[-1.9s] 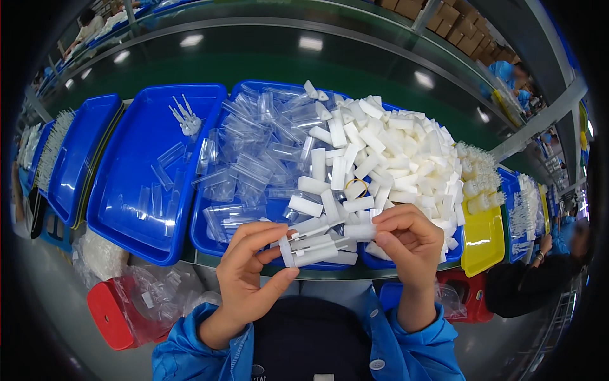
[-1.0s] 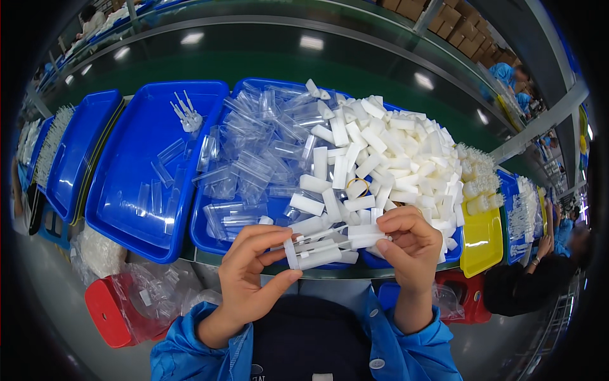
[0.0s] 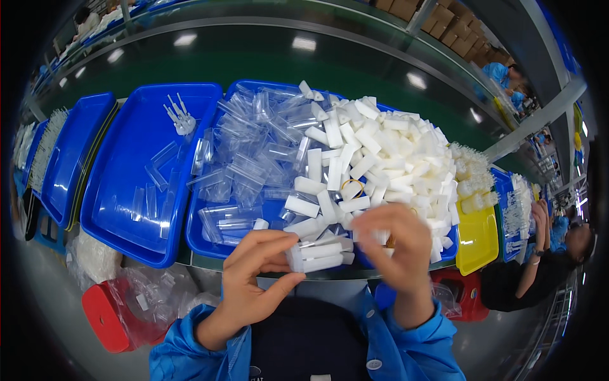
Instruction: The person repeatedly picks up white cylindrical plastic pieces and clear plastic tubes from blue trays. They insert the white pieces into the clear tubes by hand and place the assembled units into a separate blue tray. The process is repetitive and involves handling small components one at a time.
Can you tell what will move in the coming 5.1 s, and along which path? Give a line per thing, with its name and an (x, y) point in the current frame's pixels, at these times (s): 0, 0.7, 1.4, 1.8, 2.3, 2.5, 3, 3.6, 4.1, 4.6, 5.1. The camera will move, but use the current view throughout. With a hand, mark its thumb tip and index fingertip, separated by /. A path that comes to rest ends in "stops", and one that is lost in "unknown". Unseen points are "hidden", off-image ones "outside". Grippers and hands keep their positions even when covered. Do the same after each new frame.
white pronged plastic holder: (314, 255) (307, 248) (312, 251) (313, 250) (321, 257) (324, 255) (315, 255) (308, 244) (315, 249) (317, 250) (318, 255)
white plastic piece: hidden (379, 182) (354, 243) (357, 243) (326, 252) (328, 250) hidden hidden hidden hidden hidden
white plastic piece: hidden hidden hidden hidden hidden hidden hidden (385, 209) (358, 241) (344, 250) (327, 256)
left hand: (302, 274)/(296, 237) (298, 270)/(288, 229) (303, 273)/(294, 231) (303, 272)/(296, 229) (315, 277)/(310, 234) (310, 275)/(306, 235) (301, 273)/(297, 241) (304, 273)/(291, 230) (309, 276)/(296, 235) (308, 276)/(297, 235) (312, 281)/(303, 240)
right hand: (365, 234)/(362, 228) (388, 193)/(392, 183) (368, 252)/(370, 239) (367, 252)/(371, 236) (343, 265)/(345, 255) (369, 238)/(369, 229) (390, 155)/(393, 141) (397, 215)/(400, 206) (370, 236)/(367, 226) (358, 243)/(357, 237) (338, 271)/(341, 252)

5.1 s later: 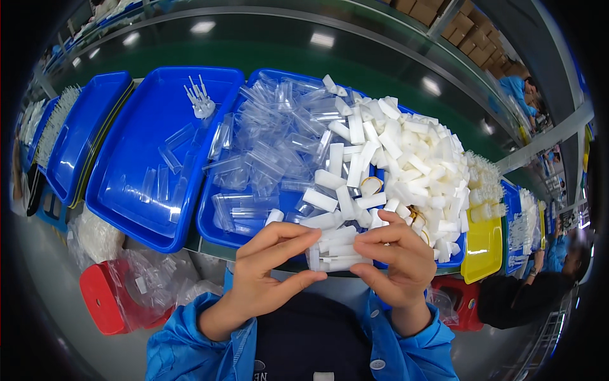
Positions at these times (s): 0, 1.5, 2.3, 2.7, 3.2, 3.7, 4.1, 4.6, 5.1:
white pronged plastic holder: (332, 250) (254, 223) (322, 241) (321, 240) (319, 239) (319, 241) (314, 240) stops
clear plastic tube: hidden (351, 224) (379, 241) (375, 245) (375, 248) (372, 243) (363, 234) (365, 234) (366, 239)
left hand: (323, 276)/(319, 233) (248, 251)/(233, 212) (316, 267)/(316, 233) (316, 266)/(316, 233) (316, 263)/(314, 231) (316, 270)/(319, 242) (312, 267)/(314, 242) (308, 262)/(307, 230) (309, 260)/(308, 229)
right hand: (351, 267)/(357, 248) (342, 233)/(349, 212) (390, 249)/(396, 224) (383, 252)/(392, 229) (382, 256)/(392, 232) (379, 250)/(390, 229) (368, 239)/(374, 219) (377, 239)/(384, 214) (373, 246)/(383, 221)

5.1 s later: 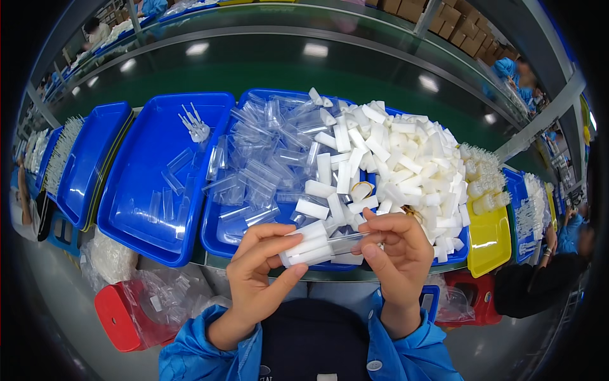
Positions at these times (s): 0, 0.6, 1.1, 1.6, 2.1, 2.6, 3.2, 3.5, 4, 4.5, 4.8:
white pronged plastic holder: (305, 246) (309, 247) (318, 241) (314, 234) (245, 217) (254, 224) (301, 246) (304, 247) (306, 248) (309, 247) (313, 249)
clear plastic tube: (356, 242) (354, 242) (350, 220) (321, 229) hidden hidden hidden hidden hidden hidden hidden
clear plastic tube: hidden hidden hidden hidden hidden hidden (364, 230) (365, 231) (355, 242) (355, 242) (349, 238)
left hand: (305, 266)/(300, 237) (308, 271)/(308, 246) (312, 267)/(304, 230) (304, 257)/(293, 222) (234, 239)/(219, 200) (257, 250)/(235, 211) (301, 271)/(289, 233) (304, 270)/(295, 236) (306, 273)/(300, 239) (306, 274)/(312, 246) (310, 274)/(311, 243)
right hand: (364, 248)/(371, 223) (363, 247)/(374, 226) (311, 261)/(365, 200) (313, 257)/(343, 216) (319, 211)/(328, 201) (325, 209)/(331, 191) (372, 233)/(375, 215) (369, 237)/(376, 215) (358, 246)/(363, 224) (355, 249)/(364, 227) (349, 248)/(359, 219)

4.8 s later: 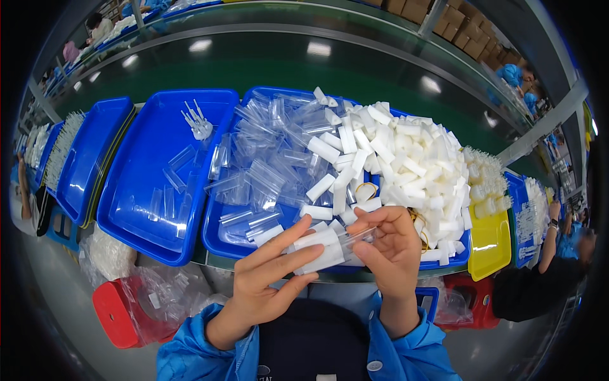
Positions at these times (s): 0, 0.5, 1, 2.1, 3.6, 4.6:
white pronged plastic holder: (317, 251) (316, 244) (203, 212) (274, 240) (312, 250) (316, 248)
clear plastic tube: (353, 240) (320, 243) hidden hidden hidden hidden
clear plastic tube: hidden hidden hidden (348, 223) (360, 248) (357, 237)
left hand: (313, 276)/(315, 245) (320, 265)/(304, 233) (196, 236)/(179, 200) (279, 267)/(262, 228) (308, 274)/(317, 253) (314, 271)/(318, 242)
right hand: (353, 250)/(364, 221) (303, 266)/(339, 219) (301, 242)/(292, 229) (354, 237)/(363, 218) (371, 247)/(367, 233) (354, 245)/(372, 204)

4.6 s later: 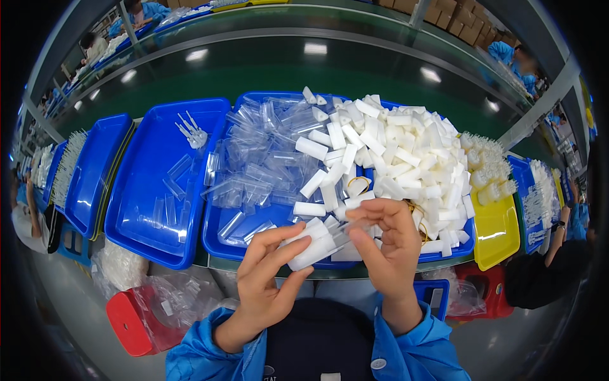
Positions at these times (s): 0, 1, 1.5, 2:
white pronged plastic holder: (308, 245) (318, 256) (325, 258) (332, 267)
clear plastic tube: (348, 231) (325, 254) hidden hidden
left hand: (309, 268)/(309, 239) (309, 276)/(301, 230) (314, 275)/(315, 237) (319, 283)/(323, 243)
right hand: (346, 239)/(362, 197) (336, 274)/(353, 247) (343, 279)/(362, 256) (349, 288)/(367, 260)

